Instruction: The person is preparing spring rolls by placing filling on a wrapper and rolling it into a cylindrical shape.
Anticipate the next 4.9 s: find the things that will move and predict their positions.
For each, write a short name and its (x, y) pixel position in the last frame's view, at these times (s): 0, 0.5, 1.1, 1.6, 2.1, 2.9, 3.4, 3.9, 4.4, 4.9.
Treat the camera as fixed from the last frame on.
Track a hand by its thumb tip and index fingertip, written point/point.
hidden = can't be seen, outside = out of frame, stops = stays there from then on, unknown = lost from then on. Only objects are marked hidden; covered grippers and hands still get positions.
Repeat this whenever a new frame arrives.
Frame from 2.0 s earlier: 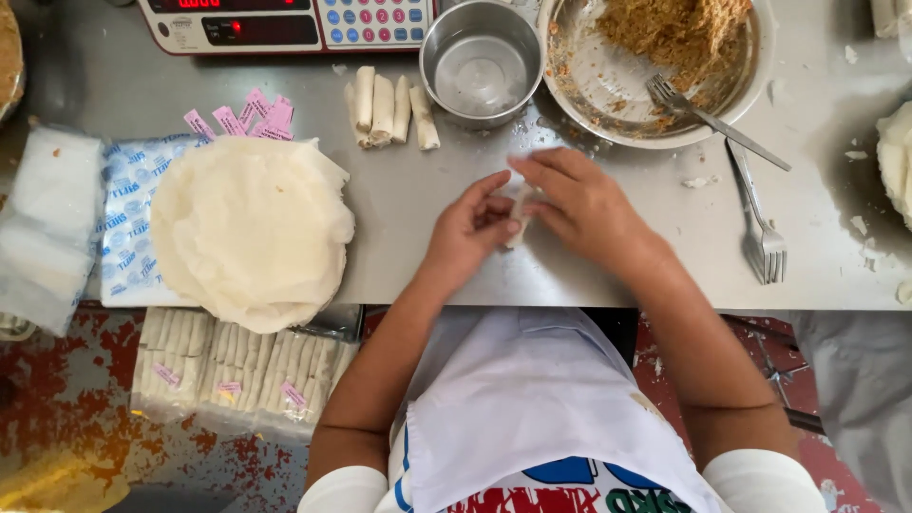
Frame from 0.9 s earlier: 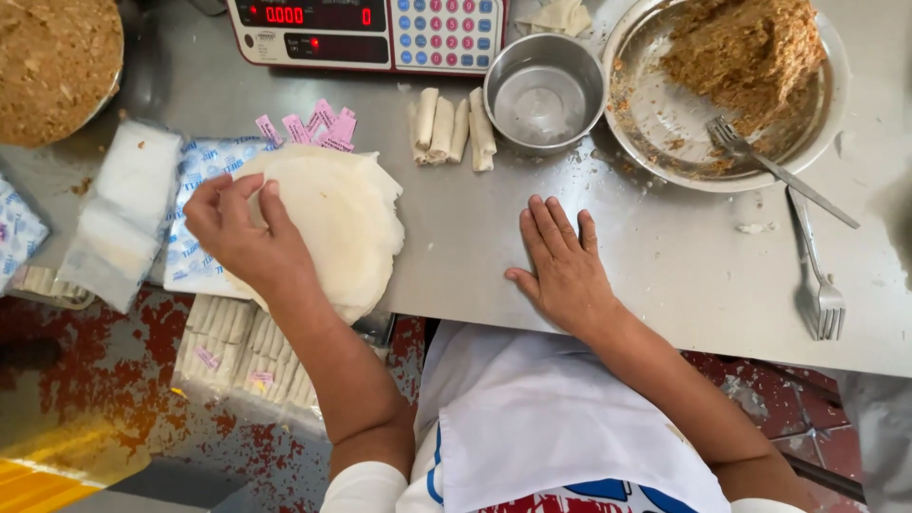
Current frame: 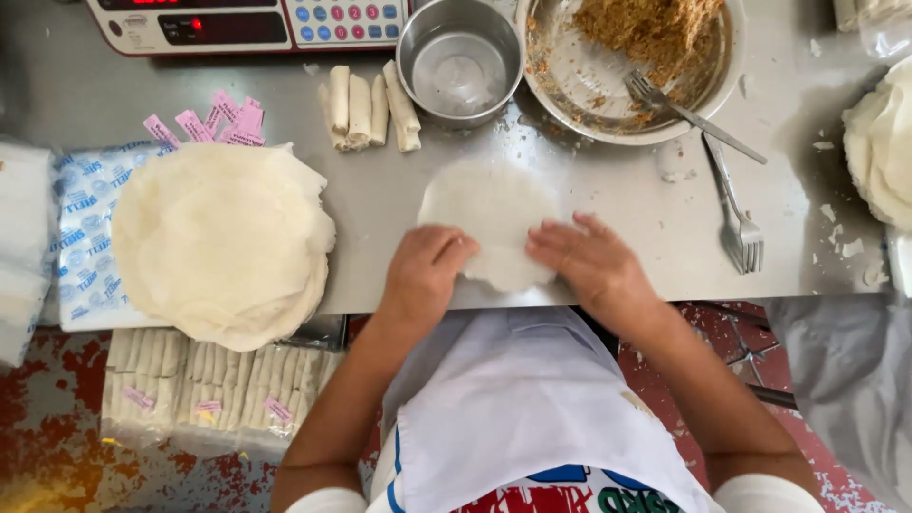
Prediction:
metal fork: (691, 117) (691, 117) (691, 117) (692, 117) (742, 60) (670, 128) (551, 239) (561, 251) (669, 111) (678, 111)
dollop of orange-brown filling: hidden hidden hidden hidden hidden (593, 117) (488, 258) (490, 259) hidden hidden
left hand: (469, 247)/(474, 247) (497, 284)/(506, 253) (498, 283)/(501, 264) (491, 284)/(504, 258) (495, 285)/(507, 258) (498, 283)/(504, 256) (506, 284)/(452, 221) (502, 295)/(496, 291) (484, 244)/(483, 243) (489, 250)/(497, 228)
right hand: (556, 254)/(528, 250) (495, 220)/(492, 164) (460, 238)/(434, 197) (698, 130)/(718, 108) (767, 82)/(750, 61) (688, 131)/(663, 120) (600, 248)/(580, 248) (595, 252)/(575, 250) (700, 131)/(670, 105) (502, 257)/(503, 242)

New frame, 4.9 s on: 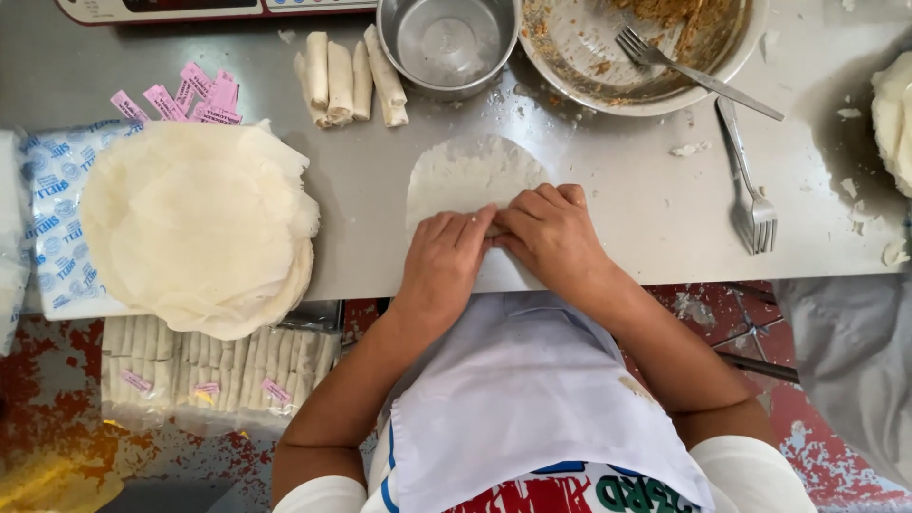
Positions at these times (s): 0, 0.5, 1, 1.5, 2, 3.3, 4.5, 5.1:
thin spring roll wrapper: (480, 192) (482, 184) (469, 186) (479, 181) (479, 194) (482, 173) (490, 151) (493, 137)
left hand: (484, 230)/(492, 206) (485, 211)/(491, 201) (458, 217)/(455, 201) (482, 224)/(487, 208) (491, 221)/(492, 205) (473, 188)/(476, 192) (462, 170)/(469, 149) (473, 136)/(472, 142)
right hand: (499, 237)/(500, 221) (526, 225)/(517, 212) (513, 218)/(503, 193) (505, 224)/(486, 216) (480, 191)/(452, 154) (493, 192)/(500, 184) (501, 162)/(504, 139) (495, 139)/(500, 138)

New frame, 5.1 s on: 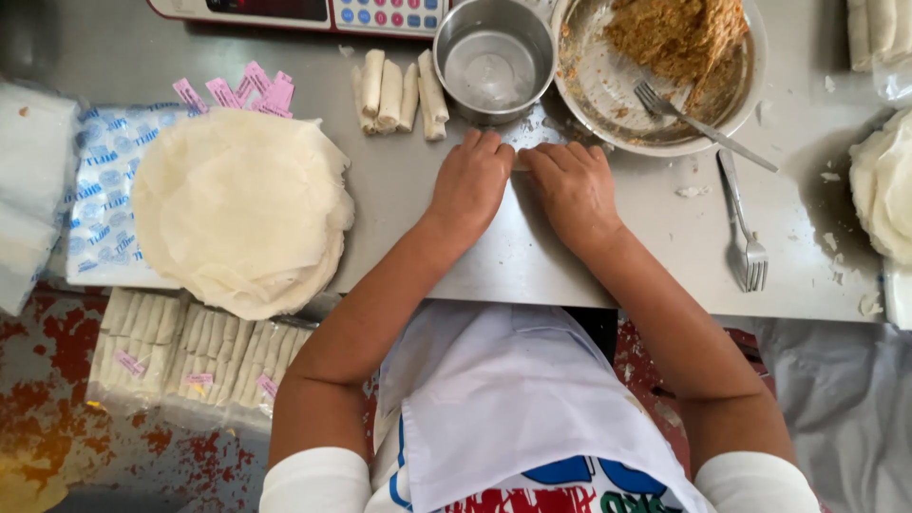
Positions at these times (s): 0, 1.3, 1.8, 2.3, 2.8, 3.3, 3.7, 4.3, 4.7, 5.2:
thin spring roll wrapper: (519, 162) (376, 79) (415, 95) stops
thin spring roll wrapper: hidden hidden (260, 199) (495, 233) (523, 237) stops
metal fork: (701, 127) (701, 127) (701, 127) (701, 127) (701, 127) (701, 127) (701, 127) (779, 68) (748, 96) (749, 97)
left hand: (500, 159)/(499, 164) (391, 115)/(385, 70) (321, 231)/(305, 218) (447, 194)/(471, 187) (461, 218)/(469, 193) (525, 311)/(505, 236) (520, 310)/(529, 276) (511, 289)/(518, 253) stops
right hand: (525, 162)/(529, 161) (457, 251)/(471, 191) (457, 254)/(472, 200) (530, 231)/(532, 219) (590, 159)/(582, 143) (530, 226)/(549, 166) (538, 193)/(550, 152) (805, 109)/(804, 94) (777, 116)/(760, 93) (791, 116)/(765, 96)

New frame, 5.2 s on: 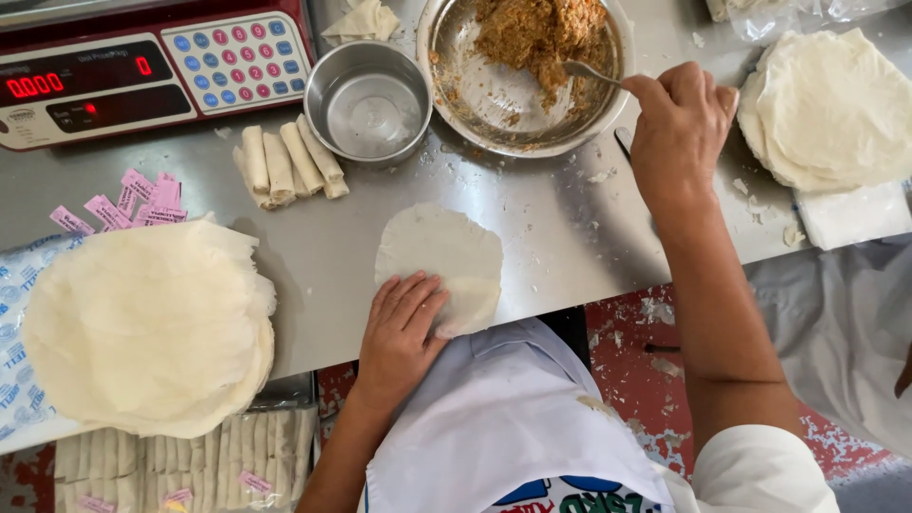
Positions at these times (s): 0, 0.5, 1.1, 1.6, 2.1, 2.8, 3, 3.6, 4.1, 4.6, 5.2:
thin spring roll wrapper: (439, 268) (439, 268) (439, 268) (437, 271) (438, 257) (432, 248) (432, 248) (415, 256) (424, 242) stops
metal fork: (613, 81) (582, 126) (511, 274) (551, 212) (590, 116) stops
dollop of orange-brown filling: (551, 76) (526, 128) (447, 299) (449, 305) hidden hidden hidden hidden hidden hidden hidden
left hand: (452, 322)/(444, 293) (456, 321)/(443, 289) (460, 321)/(397, 265) (453, 329)/(447, 329) (425, 270)/(424, 251) (429, 272)/(430, 264) (438, 280)/(443, 271) (388, 300)/(379, 283) (438, 284)/(438, 258) (434, 285)/(447, 271) (442, 284)/(450, 267)
right hand: (656, 88)/(626, 76) (615, 120)/(585, 114) (560, 272)/(534, 276) (597, 217)/(572, 212) (475, 244)/(473, 244) (486, 264)/(465, 253) (485, 274)/(469, 259) (464, 278)/(446, 260) (450, 269)/(434, 275) (367, 146)/(418, 154) (418, 249)/(383, 207)

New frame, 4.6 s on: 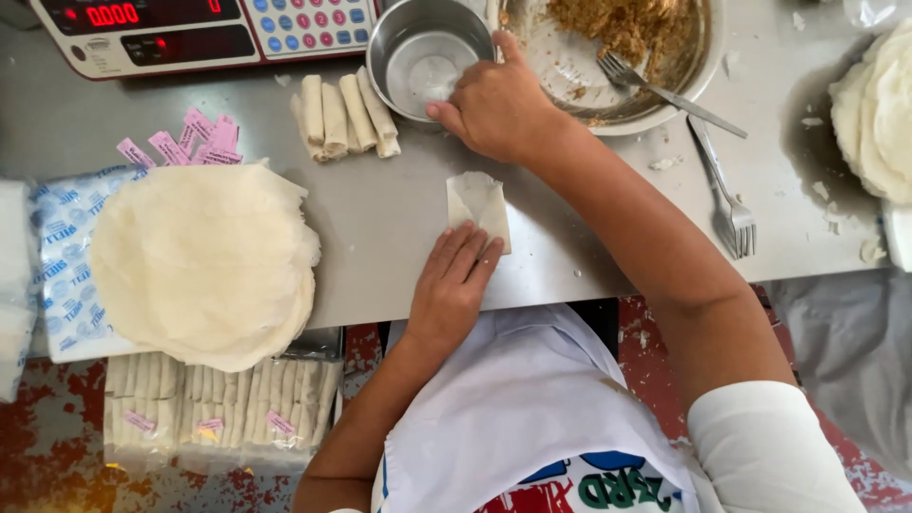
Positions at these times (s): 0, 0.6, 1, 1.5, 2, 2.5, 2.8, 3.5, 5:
thin spring roll wrapper: (479, 212) (473, 213) (472, 219) (476, 211) (478, 211) (473, 207) (473, 196) (474, 170) (359, 145)
left hand: (481, 255)/(496, 244) (490, 256)/(500, 239) (487, 263)/(501, 234) (468, 237)/(465, 233) (468, 214)/(471, 215) (459, 199)/(466, 203) (451, 202)/(457, 190) (460, 167)/(462, 165) (117, 216)/(101, 199)
right hand: (429, 106)/(479, 120) (470, 217)/(439, 170) (484, 208)/(468, 155) (494, 237)/(496, 232) (485, 228)/(487, 216) (486, 201)/(486, 195) (483, 202)/(484, 186) (476, 176)/(480, 163) (473, 219)/(467, 208)

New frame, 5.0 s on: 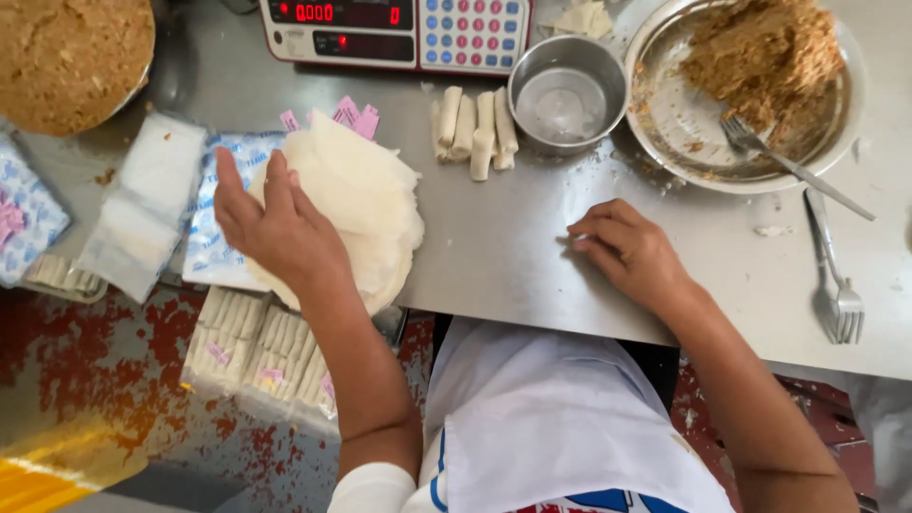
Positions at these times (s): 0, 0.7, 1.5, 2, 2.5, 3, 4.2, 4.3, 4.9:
thin spring roll wrapper: (339, 192) (468, 249) (593, 281) (550, 261) stops
metal fork: (791, 167) (791, 167) (791, 167) (791, 167) (791, 167) (800, 163) (756, 172) (736, 177) (790, 128)
dollop of orange-brown filling: hidden hidden hidden hidden hidden hidden (696, 156) (684, 153) (714, 125)
left hand: (287, 169)/(281, 153) (421, 195)/(419, 174) (544, 269)/(541, 261) (573, 293)/(535, 229) (580, 362)/(573, 271) (584, 318)/(577, 309) (546, 313)/(540, 273) stops
right hand: (575, 240)/(570, 229) (482, 218)/(494, 205) (658, 274)/(653, 260) (578, 257)/(588, 204) (611, 221)/(628, 178) (813, 188)/(807, 176) (788, 180)/(765, 167) (774, 185)/(748, 171) (809, 136)/(824, 157)

